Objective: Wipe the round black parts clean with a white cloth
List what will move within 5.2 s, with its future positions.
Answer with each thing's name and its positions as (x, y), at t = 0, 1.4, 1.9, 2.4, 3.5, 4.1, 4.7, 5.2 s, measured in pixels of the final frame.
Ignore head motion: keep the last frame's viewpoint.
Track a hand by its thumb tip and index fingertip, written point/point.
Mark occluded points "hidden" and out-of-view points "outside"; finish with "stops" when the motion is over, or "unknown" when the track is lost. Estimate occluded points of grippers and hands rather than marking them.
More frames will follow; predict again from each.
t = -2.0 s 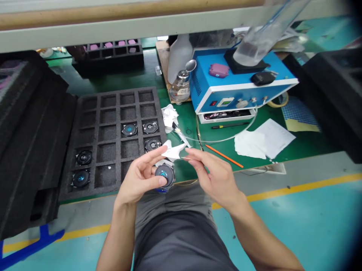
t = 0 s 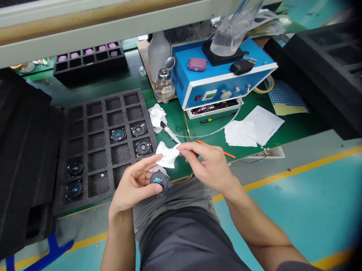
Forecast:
round black watch part: (159, 183) (150, 165) (149, 163) (151, 165) (146, 165) (149, 164) (149, 165) (141, 172)
white wiping cloth: (168, 154) (163, 165) (163, 163) (165, 165) (160, 169) (160, 167) (169, 170) (174, 177)
left hand: (163, 190)/(162, 157) (157, 166)/(146, 153) (156, 164)/(144, 154) (158, 165)/(145, 152) (152, 166)/(139, 150) (156, 166)/(143, 150) (155, 163)/(144, 148) (141, 170)/(143, 152)
right hand: (184, 150)/(175, 151) (167, 164)/(166, 169) (164, 163)/(164, 168) (170, 162)/(167, 168) (165, 163)/(163, 165) (164, 160)/(163, 163) (175, 160)/(171, 169) (180, 167)/(179, 173)

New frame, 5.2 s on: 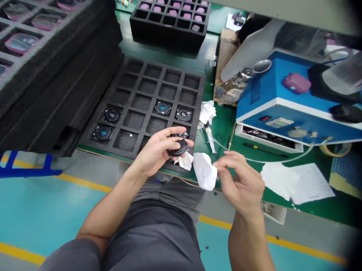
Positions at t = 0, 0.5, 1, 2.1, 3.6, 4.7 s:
round black watch part: (178, 148) (185, 149) (187, 148) (183, 145) (181, 143) hidden
white wiping cloth: (205, 171) (193, 160) (193, 161) (200, 153) hidden (246, 150)
left hand: (183, 146)/(187, 131) (196, 148)/(187, 131) (198, 150)/(187, 131) (190, 143)/(184, 127) (185, 146)/(179, 129) (218, 125)/(206, 111)
right hand: (217, 167)/(215, 171) (203, 159)/(202, 161) (203, 157)/(200, 159) (211, 152)/(210, 152) unknown

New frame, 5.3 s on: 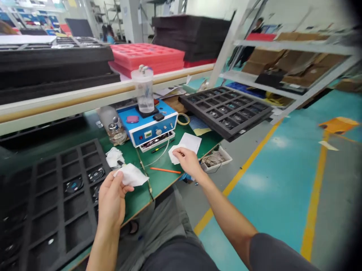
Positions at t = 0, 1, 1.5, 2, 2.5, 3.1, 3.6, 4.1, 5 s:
round black watch part: hidden hidden (89, 218) (86, 230) (94, 229) (98, 231) (96, 231) (94, 228) (94, 228)
white wiping cloth: (132, 175) (162, 173) stops
small crumpled white cloth: hidden hidden (110, 206) (149, 176) (135, 197) stops
thin clear tube: (158, 157) (158, 157) (158, 157) (158, 157) (158, 157) (161, 165) (159, 165) (167, 160) (162, 160)
left hand: (127, 172)/(125, 175) (122, 204)/(122, 194) (97, 216)/(94, 205) (92, 224)/(95, 212) (102, 222)/(100, 215) (107, 221)/(102, 217) (104, 220)/(99, 215) (101, 216)/(98, 211) (100, 216)/(98, 211)
right hand: (172, 155)/(172, 157) (172, 161)/(173, 157) (110, 202)/(102, 208) (151, 175)/(153, 173) (139, 194)/(138, 189) (135, 183)/(136, 181) (134, 177)/(134, 178) (159, 163)/(157, 162) (157, 161)/(156, 160)

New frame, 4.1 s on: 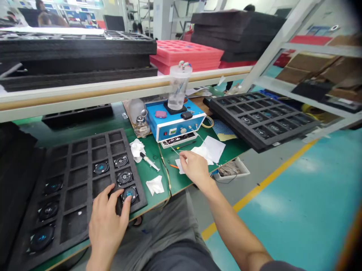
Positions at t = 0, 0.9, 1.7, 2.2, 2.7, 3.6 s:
thin clear tube: (189, 156) (183, 156) (178, 161) (226, 149) (210, 129) (183, 156)
right hand: (183, 157)/(179, 156) (180, 155)/(178, 154) (170, 164)/(170, 166) (237, 140)/(231, 138) (213, 126)/(212, 128) (161, 158)/(162, 157)

